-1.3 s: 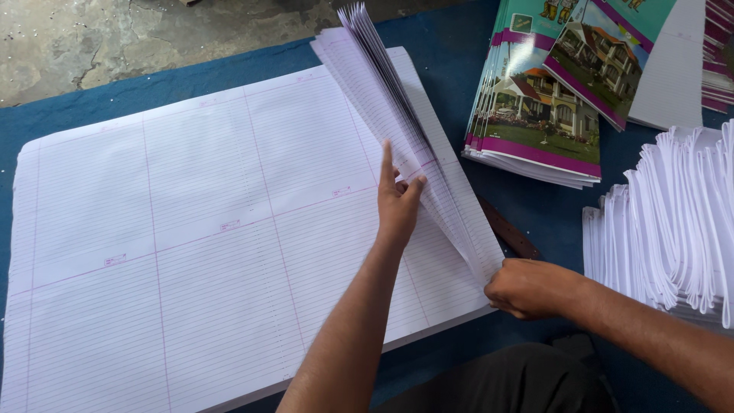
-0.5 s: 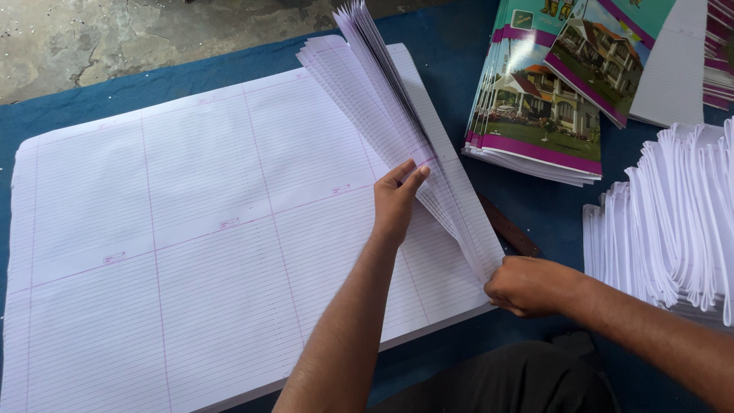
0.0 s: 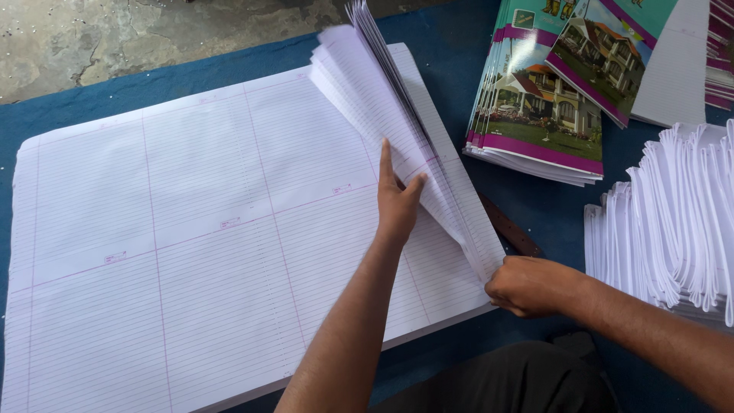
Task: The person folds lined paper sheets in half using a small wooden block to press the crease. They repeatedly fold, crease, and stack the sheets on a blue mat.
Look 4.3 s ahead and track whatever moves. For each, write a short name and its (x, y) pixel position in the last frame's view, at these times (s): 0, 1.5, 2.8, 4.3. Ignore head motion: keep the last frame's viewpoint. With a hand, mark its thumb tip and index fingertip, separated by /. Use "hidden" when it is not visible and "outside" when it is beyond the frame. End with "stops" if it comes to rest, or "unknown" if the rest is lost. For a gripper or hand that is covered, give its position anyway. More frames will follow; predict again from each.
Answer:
bunch of lined paper sheets: (258, 229) (261, 224) (257, 225) (218, 251)
left hand: (421, 177)/(390, 149) (414, 170)/(416, 180) (428, 158)/(424, 178) (150, 279)/(150, 277)
right hand: (494, 308)/(509, 306) (459, 219)/(472, 229) (445, 192)/(455, 201) (290, 258)/(302, 204)

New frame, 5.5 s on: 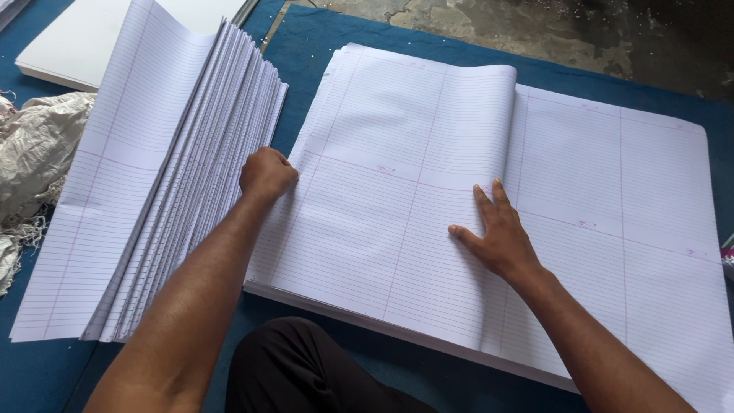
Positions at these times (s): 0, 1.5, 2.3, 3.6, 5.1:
small dark wooden block: hidden hidden hidden outside (529, 256)
left hand: (295, 175)/(290, 173) (288, 173)/(290, 172) (428, 237)/(427, 169) stops
right hand: (451, 232)/(479, 190) (460, 201)/(499, 169) (453, 207)/(493, 171) (722, 366)/outside (491, 256)/(477, 231)

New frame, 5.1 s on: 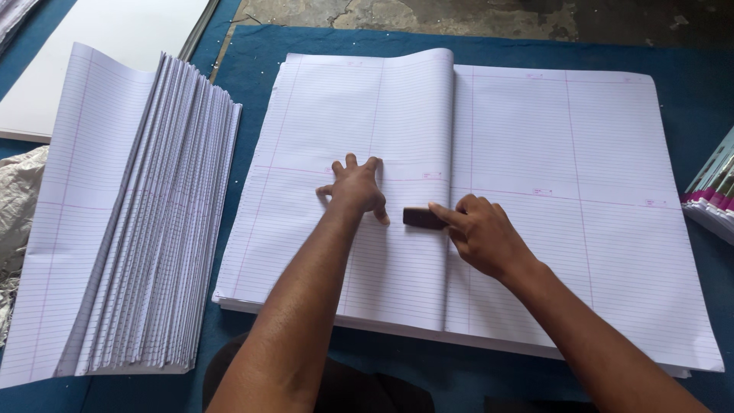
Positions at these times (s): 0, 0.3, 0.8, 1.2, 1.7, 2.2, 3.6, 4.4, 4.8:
small dark wooden block: (443, 220) (455, 220) (460, 163) (463, 124) (464, 85) (463, 77) (453, 203) (457, 301) (464, 292)
left hand: (388, 222)/(378, 162) (386, 222)/(380, 158) (386, 222)/(378, 159) (387, 223)/(380, 158) (387, 222)/(381, 154) (386, 222)/(380, 154) (384, 224)/(362, 166) stops
right hand: (447, 230)/(432, 209) (461, 231)/(446, 207) (461, 173)/(457, 149) (462, 134)/(462, 111) (464, 94)/(471, 72) (461, 86)/(468, 65) (452, 213)/(438, 191) (463, 308)/(435, 291) (470, 299)/(445, 281)

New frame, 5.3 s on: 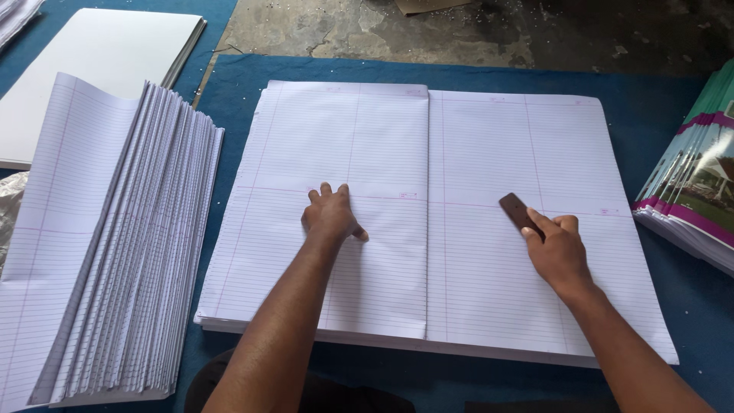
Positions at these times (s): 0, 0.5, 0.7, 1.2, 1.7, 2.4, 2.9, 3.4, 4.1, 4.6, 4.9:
bunch of lined paper sheets: (327, 204) (329, 208) (333, 203) (345, 205) (399, 207) (366, 202) (357, 201) stops
left hand: (368, 240)/(342, 188) (367, 238)/(345, 201) (338, 204)/(327, 193) (261, 204)/(248, 202) (308, 205)/(293, 198) (307, 204)/(302, 200) (310, 201)/(305, 197) (322, 206)/(306, 200) (315, 208)/(306, 199) (313, 209)/(308, 198) (314, 202)/(309, 200)
right hand: (524, 230)/(530, 211) (469, 223)/(478, 209) (431, 210)/(447, 203) (431, 191)/(431, 204) (485, 182)/(486, 196) (419, 198)/(438, 174) (390, 200)/(395, 169) (362, 205)/(368, 176) (365, 203)/(379, 173) (362, 208)/(380, 175) (359, 212)/(378, 177)

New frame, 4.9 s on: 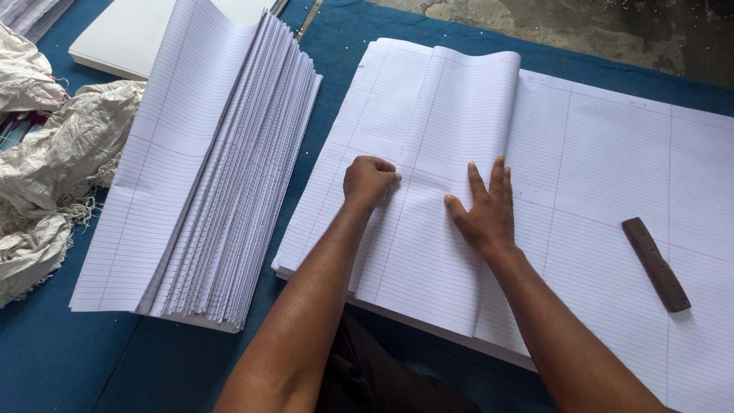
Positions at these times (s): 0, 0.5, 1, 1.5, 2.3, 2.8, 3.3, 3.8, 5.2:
small dark wooden block: (656, 265) (656, 265) (653, 265) (650, 266) (496, 221) (507, 197) (515, 133) (524, 86) (508, 176)
left hand: (399, 177)/(393, 173) (400, 169)/(405, 172) (414, 194)/(416, 173) (416, 206)/(437, 166) (433, 224)/(438, 157) (429, 223)/(448, 147) (432, 225)/(448, 150) (433, 222)/(450, 146) (431, 227)/(442, 150)
right hand: (447, 199)/(474, 165) (450, 198)/(476, 166) (586, 210)/(593, 190) (638, 267)/(657, 255) (485, 230)/(474, 207) (495, 209)/(492, 184) (505, 146)/(507, 123) (515, 97)/(523, 77) (495, 186)/(490, 163)

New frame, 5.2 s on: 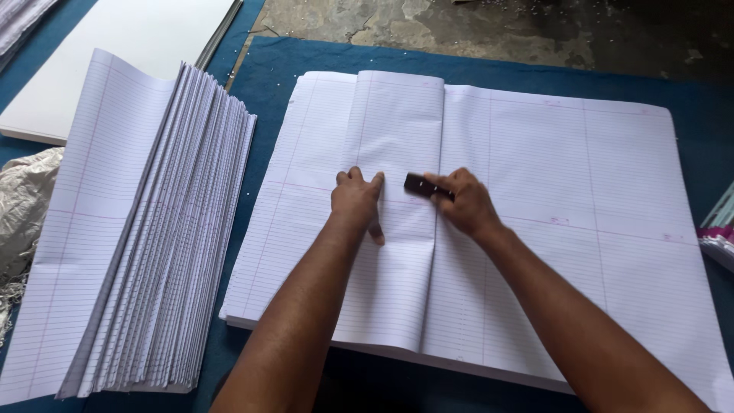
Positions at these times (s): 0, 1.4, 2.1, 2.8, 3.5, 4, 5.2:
bunch of lined paper sheets: (388, 206) (386, 206) (389, 205) (384, 209) (412, 189) (435, 177) (334, 176)
small dark wooden block: (437, 190) (450, 340) (640, 249) (646, 262) (663, 286) stops
left hand: (379, 247)/(380, 171) (380, 243)/(364, 201) (382, 242)/(366, 197) (439, 241)/(416, 198) (440, 174)/(429, 153) (413, 146)/(408, 123) (290, 174)/(276, 147)
right hand: (435, 198)/(426, 177) (449, 345)/(425, 332) (631, 252)/(642, 230) (605, 259)/(622, 239) (508, 249)/(508, 235) (474, 219)/(460, 224) (352, 219)/(365, 197)

